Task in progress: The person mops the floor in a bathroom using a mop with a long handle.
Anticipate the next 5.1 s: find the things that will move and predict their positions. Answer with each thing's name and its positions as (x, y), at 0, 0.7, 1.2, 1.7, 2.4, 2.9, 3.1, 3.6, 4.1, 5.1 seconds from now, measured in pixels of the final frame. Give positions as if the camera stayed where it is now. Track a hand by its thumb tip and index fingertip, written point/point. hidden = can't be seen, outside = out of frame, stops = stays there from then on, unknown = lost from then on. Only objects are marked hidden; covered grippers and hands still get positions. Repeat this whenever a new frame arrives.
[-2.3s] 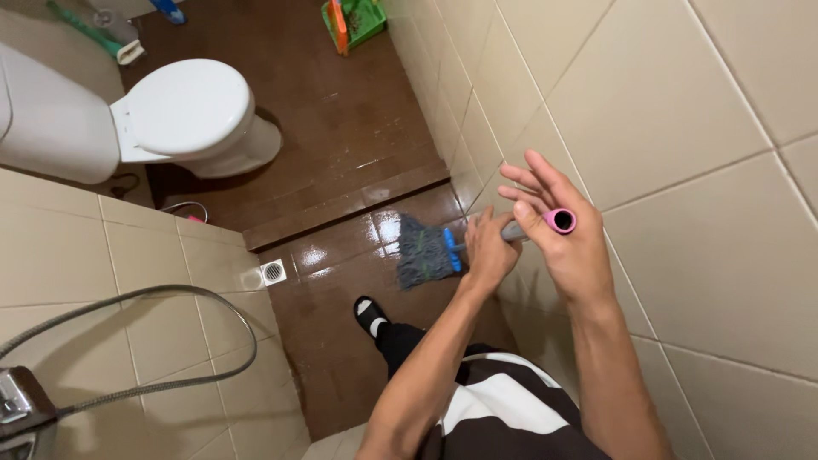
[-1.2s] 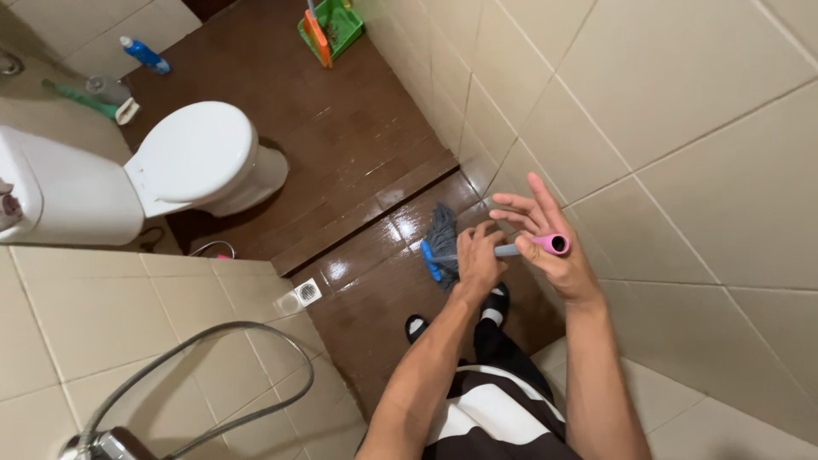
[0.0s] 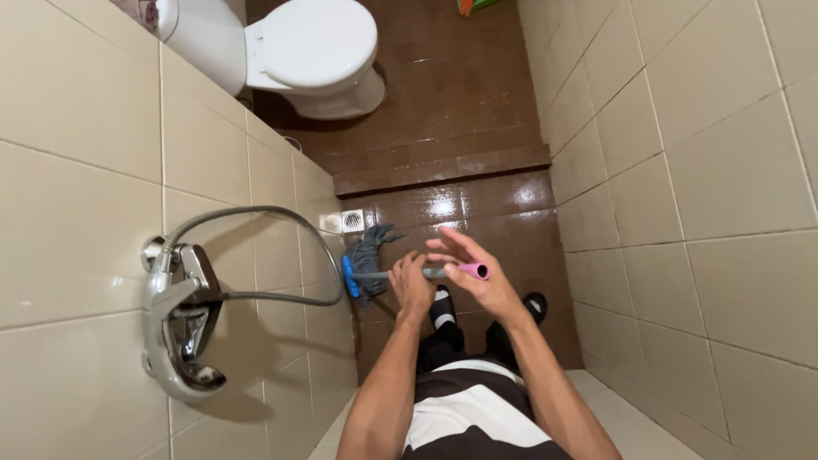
long-handled string mop with blue collar and pink tip: (376, 275) (482, 256) (615, 250) (678, 244) (630, 225) (610, 207) (599, 199) (529, 205) (431, 195) (374, 205)
left hand: (429, 283)/(430, 261) (520, 255)/(530, 235) (662, 252)/(661, 240) (715, 276)/(704, 259) (646, 265)/(637, 237) (625, 259)/(622, 222) (619, 260)/(615, 222) (570, 251)/(590, 229) (486, 233)/(496, 211) (424, 225)/(428, 208)
right hand: (447, 270)/(441, 230) (585, 248)/(590, 186) (743, 265)/(780, 190) (785, 284)/outside (720, 268)/(740, 219) (662, 250)/(678, 205) (651, 242)/(668, 198) (626, 222)/(657, 172) (531, 194)/(542, 153) (444, 189)/(451, 158)

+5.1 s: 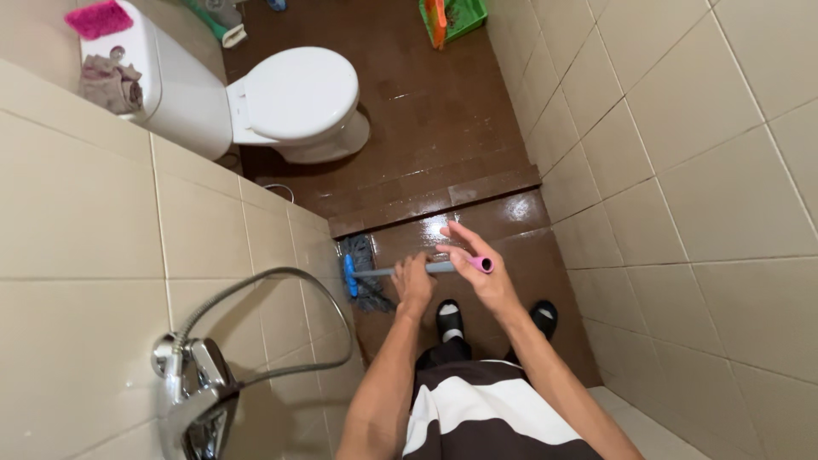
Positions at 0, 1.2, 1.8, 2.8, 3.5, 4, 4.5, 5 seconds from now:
long-handled string mop with blue collar and pink tip: (381, 272) (620, 286) (649, 270) (556, 291) (449, 296) (399, 295) (371, 293) (384, 295)
left hand: (430, 279)/(431, 260) (653, 265)/(663, 240) (696, 270)/(675, 253) (594, 305)/(602, 286) (492, 302)/(496, 280) (450, 298)/(447, 275) (413, 292)/(411, 268) (426, 296)/(420, 279)
right hand: (452, 257)/(451, 223) (808, 244)/outside (753, 276)/(745, 230) (683, 307)/(685, 256) (539, 294)/(530, 252) (463, 279)/(452, 242) (416, 273)/(409, 249) (437, 285)/(426, 268)

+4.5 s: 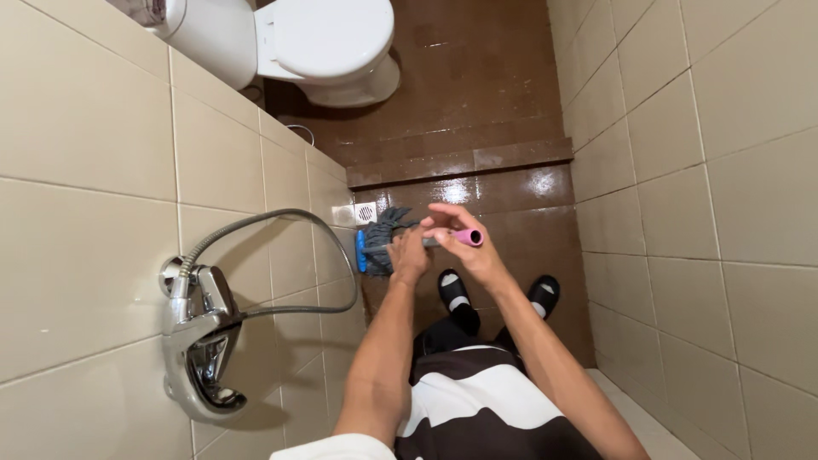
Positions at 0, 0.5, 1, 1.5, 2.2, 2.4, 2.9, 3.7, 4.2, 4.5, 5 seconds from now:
long-handled string mop with blue collar and pink tip: (383, 248) (397, 252) (454, 258) (504, 238) (613, 216) (636, 211) (652, 203) (614, 210) (625, 210) (611, 218) (569, 229)
left hand: (426, 253)/(427, 228) (438, 258)/(435, 240) (494, 252)/(483, 206) (545, 244)/(534, 201) (665, 208)/(650, 188) (686, 212)/(666, 188) (703, 216)/(676, 184) (657, 217)/(632, 197) (677, 224)/(663, 212) (659, 235)/(654, 222) (617, 233)/(628, 218)
right hand: (438, 235)/(433, 207) (459, 251)/(448, 230) (552, 223)/(545, 175) (611, 234)/(601, 183) (724, 230)/(718, 164) (747, 224)/(747, 159) (748, 227)/(748, 169) (700, 219)/(687, 188) (739, 220)/(726, 175) (723, 226)/(716, 176) (691, 225)/(686, 170)

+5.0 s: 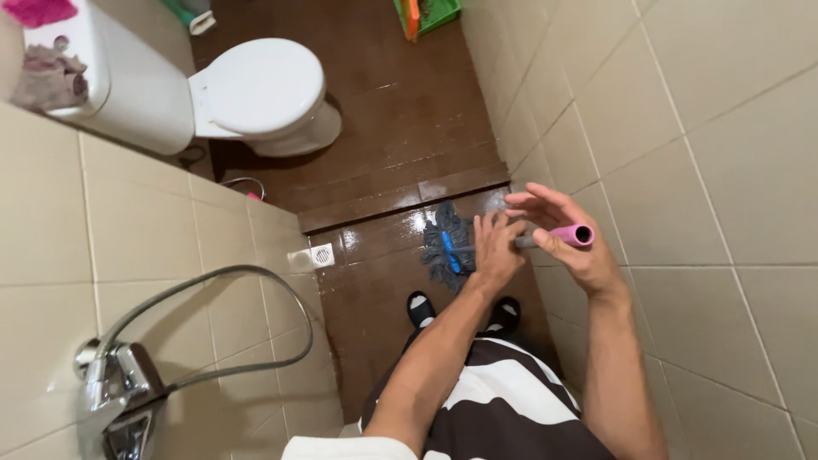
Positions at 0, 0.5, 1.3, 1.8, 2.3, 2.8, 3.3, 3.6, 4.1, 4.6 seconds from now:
long-handled string mop with blue collar and pink tip: (464, 249) (423, 253) (351, 260) (315, 267) (322, 263) (374, 259) (456, 224) (515, 213) (582, 214) (555, 217)
left hand: (521, 247)/(528, 231) (485, 249)/(487, 230) (412, 264)/(412, 241) (373, 265)/(370, 244) (383, 255)/(372, 237) (417, 243)/(409, 221) (491, 213)/(488, 189) (548, 198)/(547, 176) (620, 191)/(624, 179) (600, 202)/(589, 199)
right hand: (535, 234)/(529, 186) (490, 234)/(484, 187) (403, 235)/(396, 205) (351, 236)/(347, 211) (356, 237)/(347, 215) (417, 203)/(408, 177) (535, 171)/(525, 135) (607, 165)/(601, 120) (672, 154)/(671, 115) (624, 169)/(616, 154)

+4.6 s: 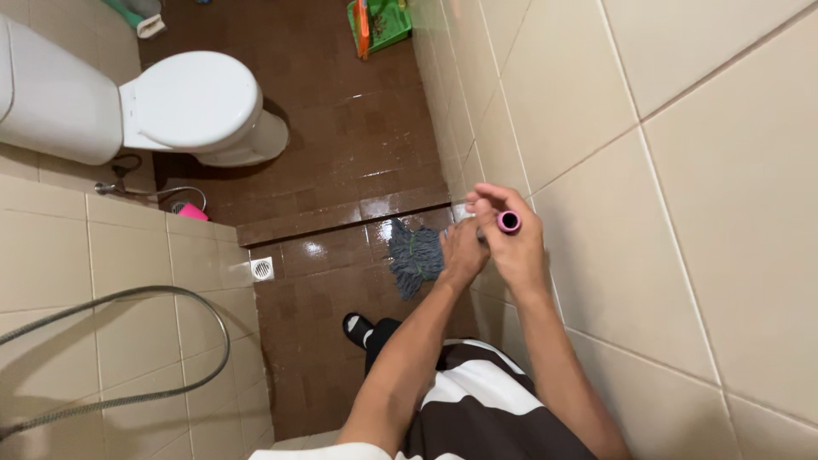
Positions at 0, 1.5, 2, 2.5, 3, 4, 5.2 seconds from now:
long-handled string mop with blue collar and pink tip: (436, 250) (287, 253) (229, 261) (202, 264) (213, 259) (322, 224) (416, 220)
left hand: (493, 233)/(487, 229) (357, 258)/(360, 238) (308, 266)/(306, 244) (275, 260)/(274, 241) (293, 249)/(285, 237) (395, 218)/(394, 198) (474, 232)/(474, 213)
right hand: (473, 210)/(472, 194) (322, 229)/(320, 205) (255, 228)/(254, 211) (208, 232)/(205, 217) (221, 206)/(226, 180) (342, 177)/(359, 112) (452, 209)/(457, 175)

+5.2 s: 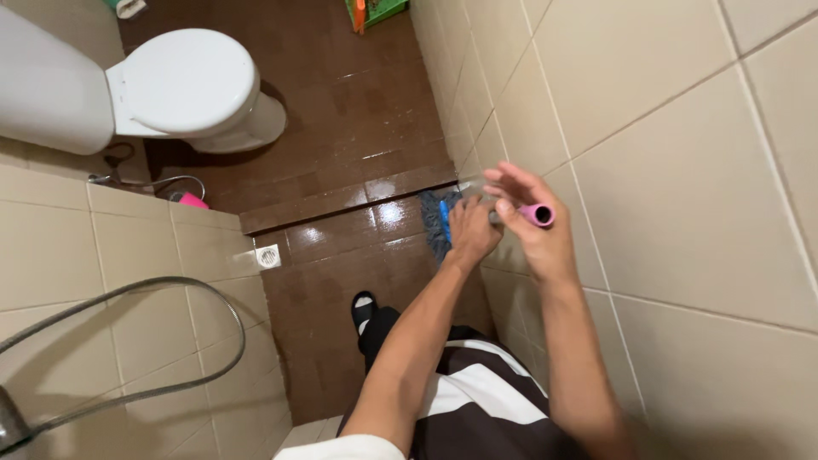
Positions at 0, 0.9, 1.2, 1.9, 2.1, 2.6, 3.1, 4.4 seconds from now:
long-handled string mop with blue collar and pink tip: (446, 213) (323, 230) (268, 253) (219, 287) (226, 288) (258, 279) (350, 256) (488, 261)
left hand: (500, 221)/(498, 201) (390, 248)/(393, 228) (341, 262)/(342, 242) (285, 283)/(282, 267) (290, 285)/(288, 266) (333, 268)/(319, 245) (415, 249)/(403, 231) (531, 287)/(523, 264)
right hand: (497, 202)/(499, 166) (357, 221)/(364, 183) (294, 235)/(297, 198) (231, 275)/(228, 251) (245, 278)/(242, 253) (306, 240)/(310, 204) (394, 263)/(393, 209) (545, 304)/(546, 265)

